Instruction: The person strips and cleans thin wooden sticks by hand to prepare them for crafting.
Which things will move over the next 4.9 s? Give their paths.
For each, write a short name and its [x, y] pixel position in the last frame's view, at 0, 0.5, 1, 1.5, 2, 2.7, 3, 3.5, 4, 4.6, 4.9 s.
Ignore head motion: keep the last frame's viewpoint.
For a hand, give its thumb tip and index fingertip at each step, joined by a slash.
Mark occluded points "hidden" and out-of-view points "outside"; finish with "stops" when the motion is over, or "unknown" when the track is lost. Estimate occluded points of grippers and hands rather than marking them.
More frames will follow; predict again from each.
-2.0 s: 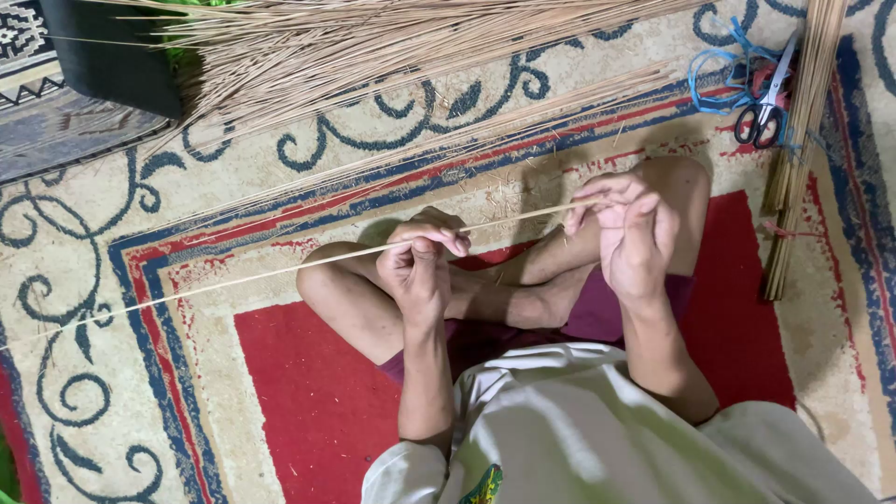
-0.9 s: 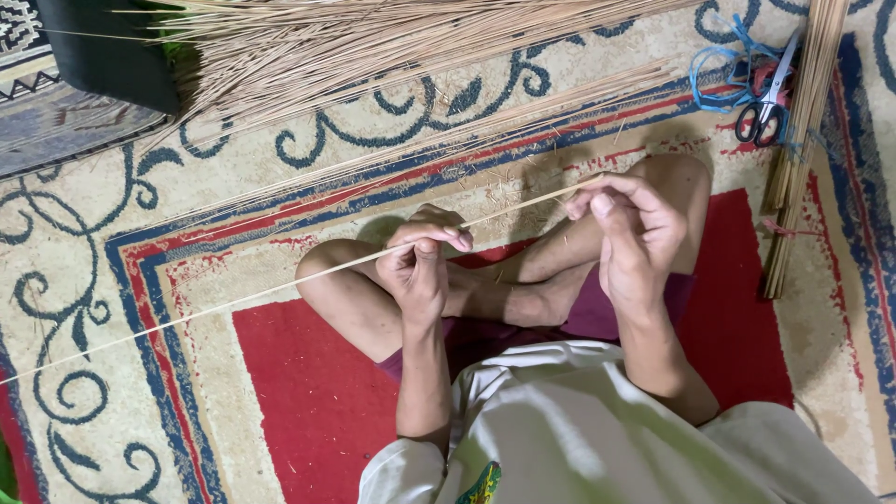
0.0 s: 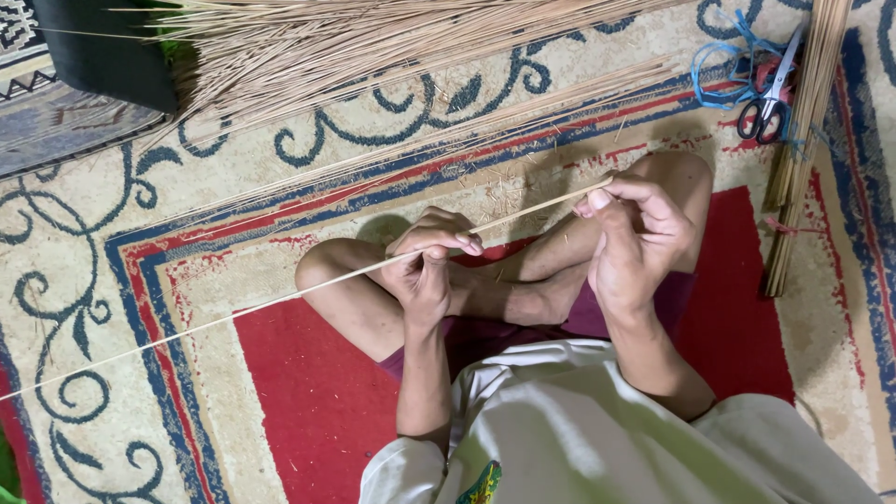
single thin wooden stick: [319, 287] [313, 283] [325, 248] [345, 212] [341, 200] [318, 234] [343, 250] [337, 254] [315, 261] [314, 268] [314, 283]
left hand: [438, 247]/[466, 244] [426, 242]/[456, 239] [440, 232]/[459, 198] [545, 219]/[547, 230] [444, 196]/[445, 202] [450, 199]/[487, 198] [478, 213]/[509, 213] [461, 212]/[490, 210] [494, 213]/[496, 214] [497, 216]/[498, 219] [502, 221]/[500, 222]
right hand: [591, 193]/[597, 190] [604, 196]/[584, 214] [587, 201]/[573, 196] [561, 213]/[548, 209] [665, 160]/[644, 162] [602, 179]/[601, 171] [581, 185]/[582, 195] [591, 186]/[576, 186] [574, 217]/[559, 178] [558, 225]/[545, 200] [563, 199]/[545, 210]

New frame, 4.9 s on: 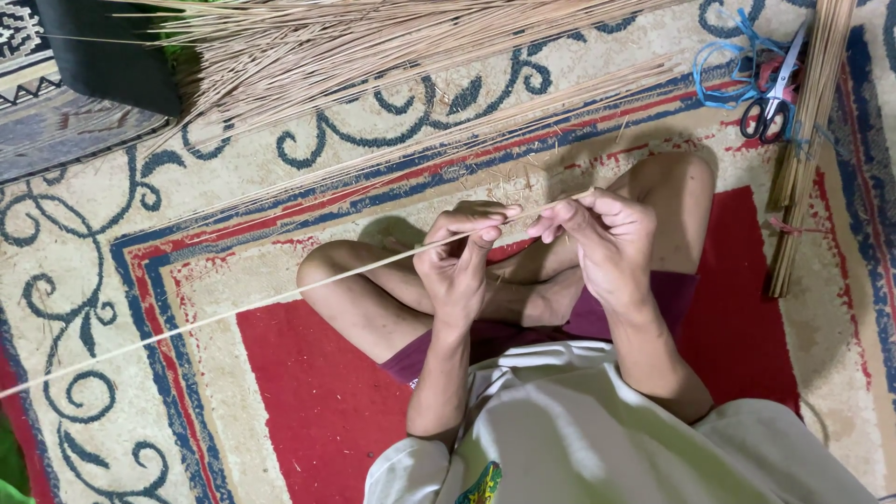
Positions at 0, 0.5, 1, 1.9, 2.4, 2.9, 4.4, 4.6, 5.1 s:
single thin wooden stick: [311, 286] [310, 278] [309, 266] [310, 252] [309, 250] [305, 256] [305, 270] stops
left hand: [498, 223]/[496, 224] [497, 218]/[494, 219] [495, 212]/[492, 211] [479, 210]/[482, 215] [489, 220]/[492, 226] [465, 219]/[469, 223] [480, 221]/[483, 223] stops
right hand: [560, 201]/[541, 212] [514, 228]/[513, 236] [565, 214]/[546, 178] [638, 180]/[568, 184] [615, 180]/[572, 209] [529, 228]/[538, 204] [534, 223]/[525, 196] [543, 205]/[530, 210] [526, 220]/[519, 226]

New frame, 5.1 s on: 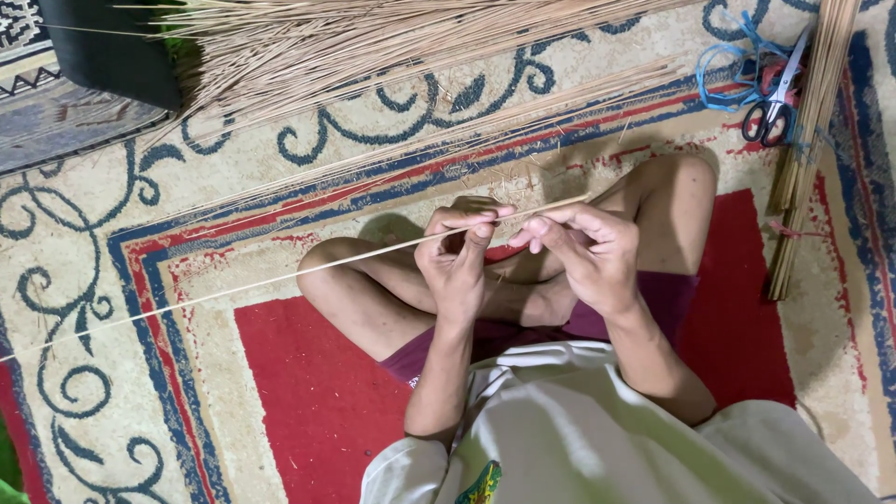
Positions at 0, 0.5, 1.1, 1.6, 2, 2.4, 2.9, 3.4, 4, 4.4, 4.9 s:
single thin wooden stick: [311, 270] [310, 298] [308, 276] [311, 293] [308, 257] [302, 218] [403, 151] hidden hidden hidden hidden
small bunch of thin wooden sticks: [435, 139] [435, 139] [435, 139] [435, 139] [435, 139] [435, 139] [435, 139] [434, 136] [436, 153] [425, 159] [414, 168]
left hand: [491, 221]/[491, 222] [499, 224]/[499, 224] [495, 222]/[495, 223] [496, 224]/[498, 227] [479, 212]/[481, 213] [436, 183]/[456, 180] [340, 167]/[350, 167] [373, 155]/[370, 167] [414, 175]/[402, 160] [404, 170]/[398, 161] [414, 177]/[403, 162]
right hand: [533, 221]/[526, 226] [546, 207]/[538, 209] [519, 226]/[513, 232] [567, 199]/[562, 205] [578, 199]/[550, 204] [554, 171]/[551, 174] [684, 78]/[689, 79] [631, 118]/[623, 69] [623, 107]/[623, 97] [614, 117]/[615, 102] [616, 117]/[619, 104]

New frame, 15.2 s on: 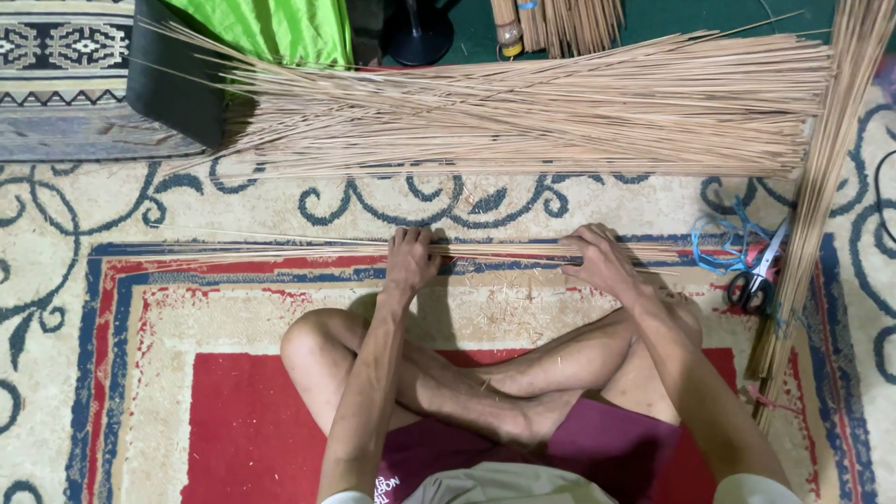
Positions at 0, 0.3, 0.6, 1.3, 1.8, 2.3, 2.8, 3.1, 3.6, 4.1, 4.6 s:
small bunch of thin wooden sticks: [434, 249] [437, 249] [438, 236] [471, 239] [444, 246] [412, 242] [350, 253] [337, 278] [330, 272] [317, 276] [301, 256]
left hand: [438, 259]/[431, 242] [432, 256]/[430, 243] [424, 256]/[426, 238] [367, 255]/[363, 242] [522, 262]/[514, 240] [473, 247]/[488, 218] [512, 258]/[514, 250] [502, 268]/[495, 274] [540, 281]/[533, 278] [546, 296]/[535, 276] [523, 277]/[503, 264]
right hand: [560, 273]/[562, 244] [562, 260]/[566, 247] [569, 250]/[577, 239] [631, 234]/[638, 236] [609, 240]/[614, 241] [579, 245]/[585, 245] [565, 252]/[573, 263] [717, 209]/[669, 182] [652, 212]/[580, 192] [595, 273]/[608, 277] [588, 274]/[597, 277]

